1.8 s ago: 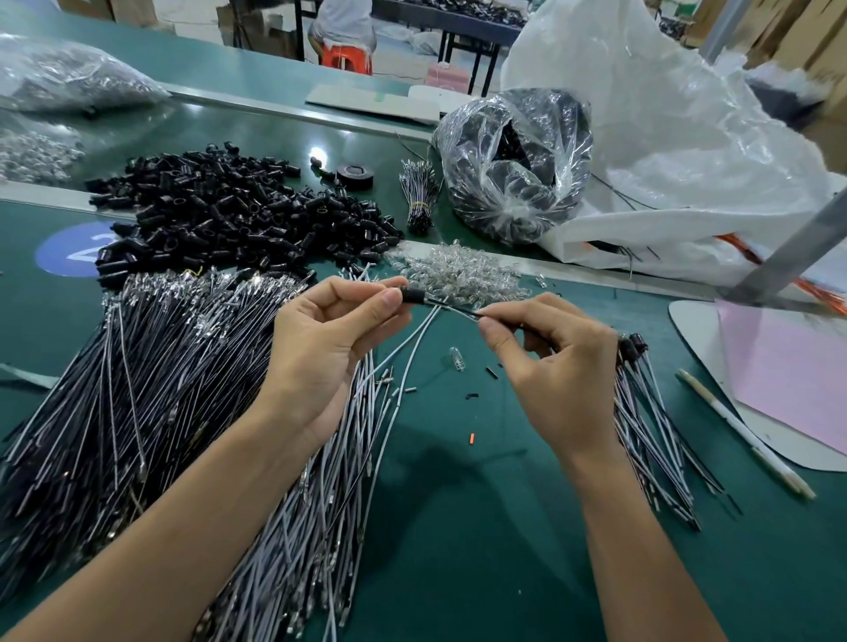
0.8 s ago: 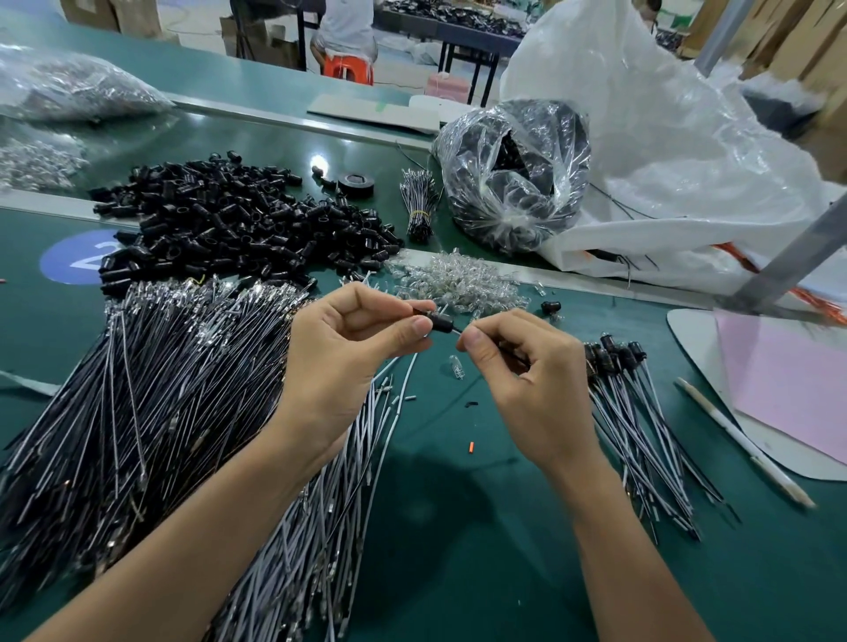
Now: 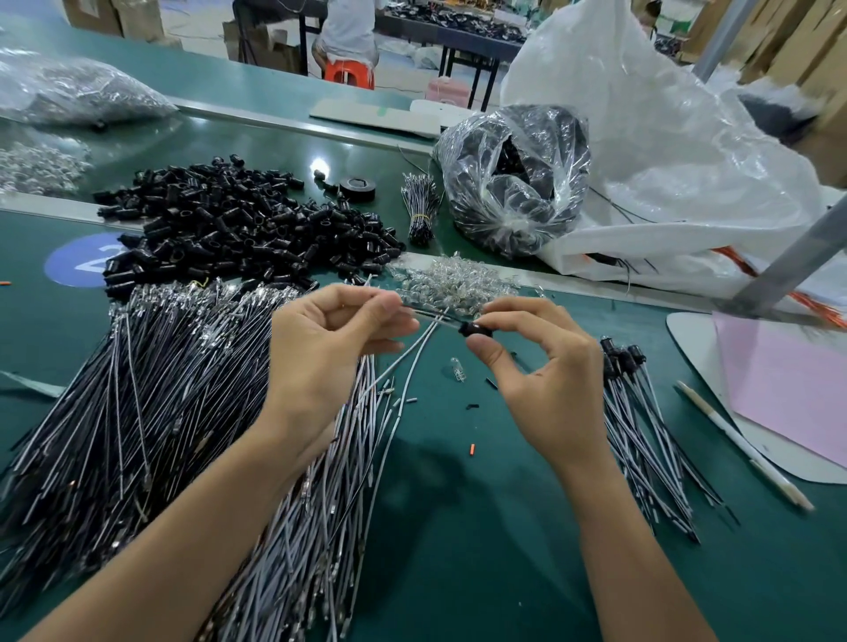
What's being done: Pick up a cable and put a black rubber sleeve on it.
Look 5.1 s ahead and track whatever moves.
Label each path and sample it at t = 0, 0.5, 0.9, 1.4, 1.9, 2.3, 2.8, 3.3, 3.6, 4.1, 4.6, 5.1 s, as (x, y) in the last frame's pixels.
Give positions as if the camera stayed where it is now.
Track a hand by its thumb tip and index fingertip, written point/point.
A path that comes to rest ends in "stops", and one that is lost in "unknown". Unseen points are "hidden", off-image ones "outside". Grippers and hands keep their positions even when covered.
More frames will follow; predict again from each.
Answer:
black rubber sleeve: (475, 330) (593, 286) (522, 305) (435, 329) (430, 338) (427, 335) (426, 332) (423, 327) (425, 326) (425, 328) (423, 330) (430, 339)
pair of thin cables: (434, 316) (518, 327) (466, 427) (454, 405) (455, 402) (449, 395) (441, 396) (443, 395) (448, 398) (450, 403) (431, 354) (433, 351)
left hand: (397, 301)/(398, 297) (430, 313)/(427, 311) (451, 334)/(464, 329) (443, 329)/(435, 294) (423, 317)/(428, 310) (421, 317)/(426, 304) (419, 313)/(431, 304) (406, 298)/(418, 285) (412, 305)/(419, 296) (416, 305)/(423, 295) (414, 313)/(422, 300) (432, 332)/(424, 321)
right hand: (469, 338)/(475, 325) (598, 286)/(580, 280) (434, 363)/(437, 315) (425, 354)/(431, 338) (421, 357)/(434, 350) (426, 353)/(426, 356) (428, 349)/(422, 353) (428, 348)/(425, 358) stops

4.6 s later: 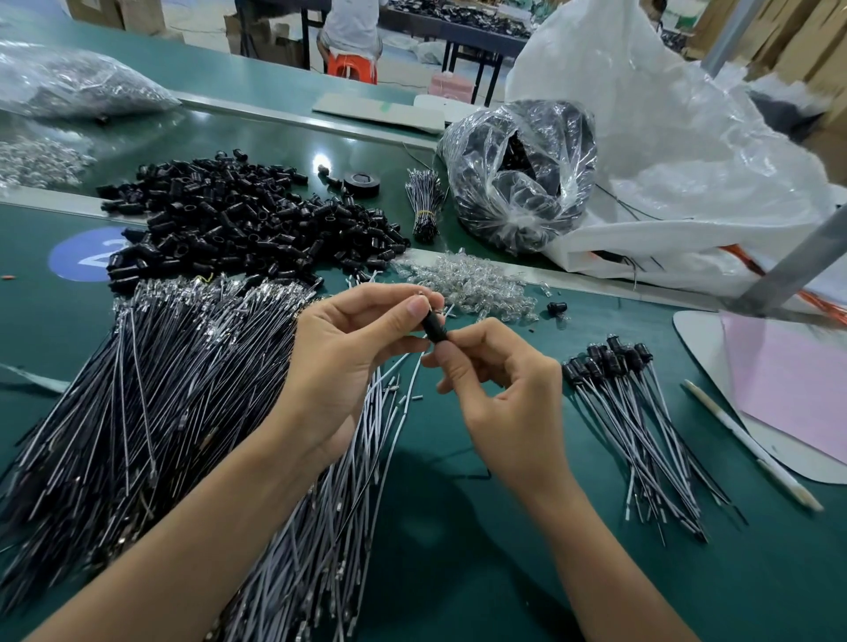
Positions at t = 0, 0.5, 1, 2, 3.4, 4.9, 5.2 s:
black rubber sleeve: (433, 327) (440, 336) (433, 309) (409, 288) (460, 366) hidden hidden
pair of thin cables: (441, 352) (442, 349) (444, 345) (392, 353) hidden hidden hidden
left hand: (423, 311)/(431, 297) (442, 330)/(435, 318) (445, 325)/(434, 280) (413, 313)/(415, 295) (454, 379)/(472, 351) (339, 426)/(313, 412) (326, 434)/(307, 442)
right hand: (437, 346)/(435, 350) (437, 343)/(439, 354) (435, 346)/(444, 372) (479, 314)/(484, 306) (479, 370)/(472, 352) (495, 327)/(493, 327) (451, 353)/(445, 355)

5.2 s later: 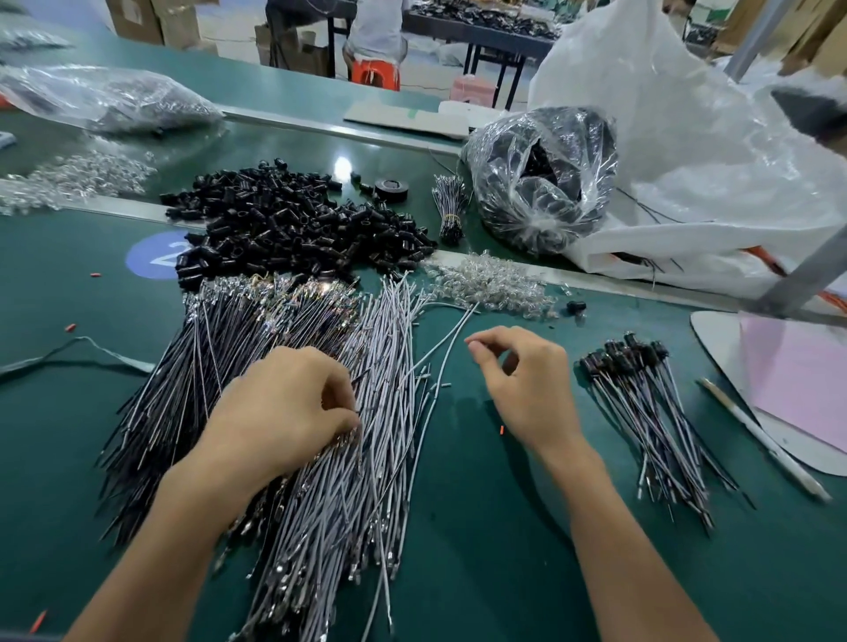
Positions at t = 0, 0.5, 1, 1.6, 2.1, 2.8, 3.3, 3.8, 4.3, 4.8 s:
thin black cable: hidden hidden hidden hidden (453, 311) (456, 308) (490, 301) (497, 312) (486, 317) (490, 315)
thin gray cable: hidden hidden hidden hidden (462, 269) (462, 293) (502, 292) (503, 300) (492, 305) (497, 300)
black rubber sleeve: hidden hidden hidden hidden hidden hidden hidden hidden (424, 303) (411, 284)
left hand: (366, 411)/(350, 416) (335, 351)/(331, 359) (332, 343)/(327, 355) (326, 338)/(322, 354) (417, 230)/(422, 231) (453, 279)/(461, 280) (385, 258)/(402, 242) (375, 255)/(380, 245) (420, 311)/(425, 294) (411, 280)/(423, 285)
right hand: (474, 344)/(468, 346) (367, 349)/(402, 378) (412, 369)/(417, 387) (377, 354)/(395, 376) (449, 276)/(443, 281) (461, 306)/(456, 309) (506, 305)/(501, 315) (507, 310)/(502, 320) stops

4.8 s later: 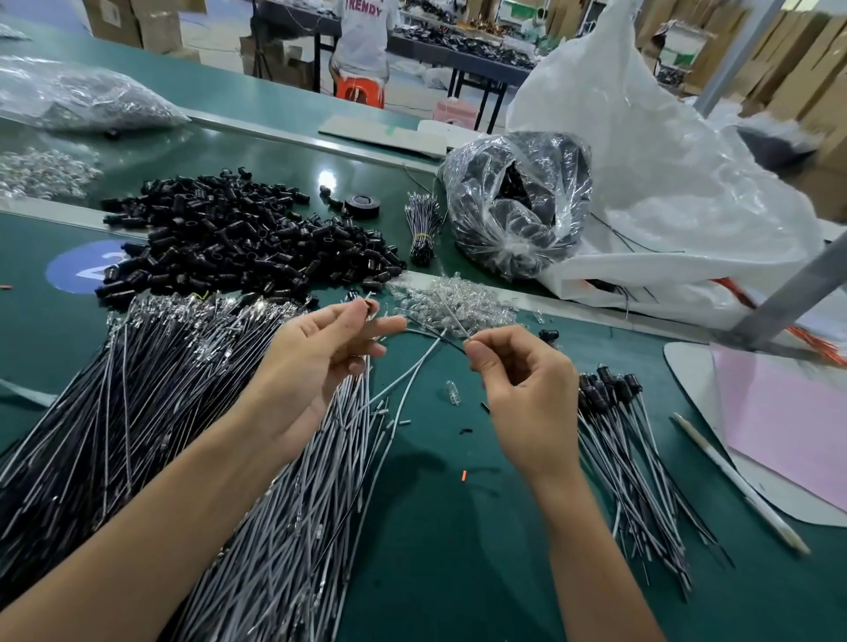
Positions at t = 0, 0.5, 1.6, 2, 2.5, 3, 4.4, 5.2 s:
thin black cable: (454, 345) (442, 349) (435, 354) (446, 367) (449, 372) (458, 383) hidden (425, 318)
thin gray cable: (462, 330) (450, 336) (438, 339) (433, 344) (432, 348) (445, 349) hidden (425, 322)
black rubber sleeve: (367, 310) (378, 322) (410, 342) (386, 330) (401, 339) (407, 342) (421, 356) (504, 334)
left hand: (366, 305)/(381, 311) (369, 319)/(377, 308) (401, 336)/(406, 332) (376, 324)/(385, 326) (390, 333)/(395, 330) (397, 338)/(400, 334) (408, 343)/(418, 341) (348, 305)/(358, 308)
right hand: (466, 342)/(465, 349) (453, 347)/(453, 353) (444, 349)/(444, 353) (459, 352)/(457, 345) (457, 353)/(450, 348) (473, 350)/(465, 343) (423, 363)/(424, 354) (482, 350)/(491, 327)

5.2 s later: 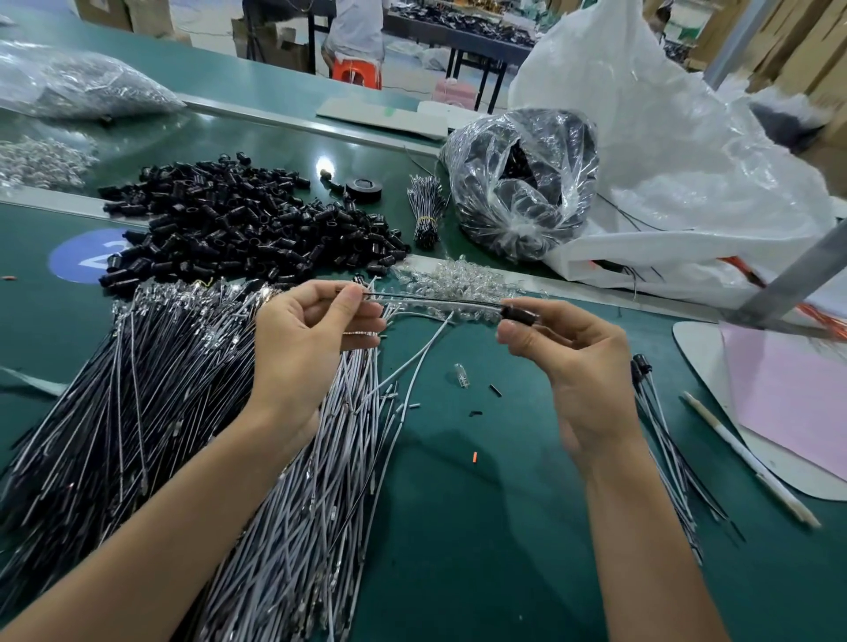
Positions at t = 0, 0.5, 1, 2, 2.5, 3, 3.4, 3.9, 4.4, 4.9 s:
thin black cable: (437, 300) (537, 368) (468, 404) (465, 399) (456, 400) (448, 401) (451, 399) (454, 398) (455, 399) hidden
thin gray cable: (437, 304) (539, 368) (471, 404) (468, 399) (460, 400) (452, 401) (454, 399) (457, 398) (458, 399) hidden
black rubber sleeve: (519, 315) (553, 274) (417, 316) (426, 326) (424, 322) (420, 325) (422, 324) (423, 324) (426, 325) (430, 326)
left hand: (358, 289)/(368, 292) (429, 321)/(443, 331) (431, 320)/(436, 297) (413, 303)/(417, 298) (403, 297)/(425, 294) (399, 296)/(427, 285) (406, 301)/(426, 287) (412, 300)/(426, 293) (418, 308)/(426, 298) (420, 312)/(432, 294)
right hand: (496, 331)/(505, 308) (542, 299)/(526, 292) (424, 353)/(421, 350) (428, 346)/(430, 348) (428, 342)/(433, 346) (418, 352)/(427, 357) (421, 352)/(432, 357) (421, 349)/(428, 351) (423, 345)/(420, 335) (425, 345)/(422, 346)

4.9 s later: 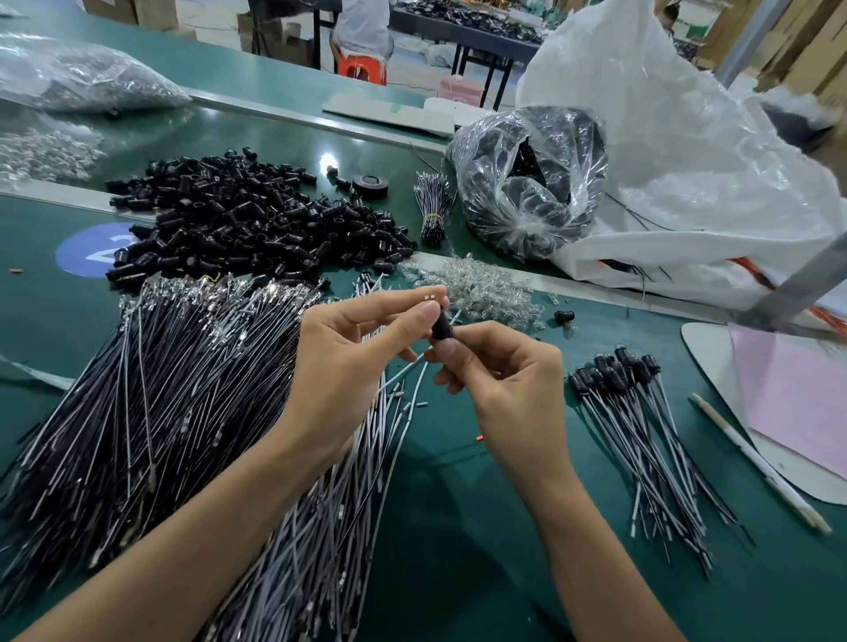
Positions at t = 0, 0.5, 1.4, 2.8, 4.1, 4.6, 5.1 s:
thin black cable: hidden hidden hidden (454, 381) (335, 358) hidden hidden
thin gray cable: hidden hidden hidden (456, 381) (338, 359) hidden hidden
black rubber sleeve: (441, 326) (443, 315) (435, 308) (449, 316) (369, 247) (444, 338) (449, 359)
left hand: (432, 311)/(444, 293) (447, 328)/(451, 295) (448, 331)/(445, 283) (458, 342)/(459, 297) (365, 265)/(378, 246) (447, 356)/(440, 339) (445, 373)/(453, 355)
right hand: (435, 344)/(432, 346) (439, 339)/(434, 334) (431, 345)/(429, 340) (431, 337)/(445, 341) (544, 337)/(518, 302) (497, 327)/(484, 326) (469, 355)/(471, 347)

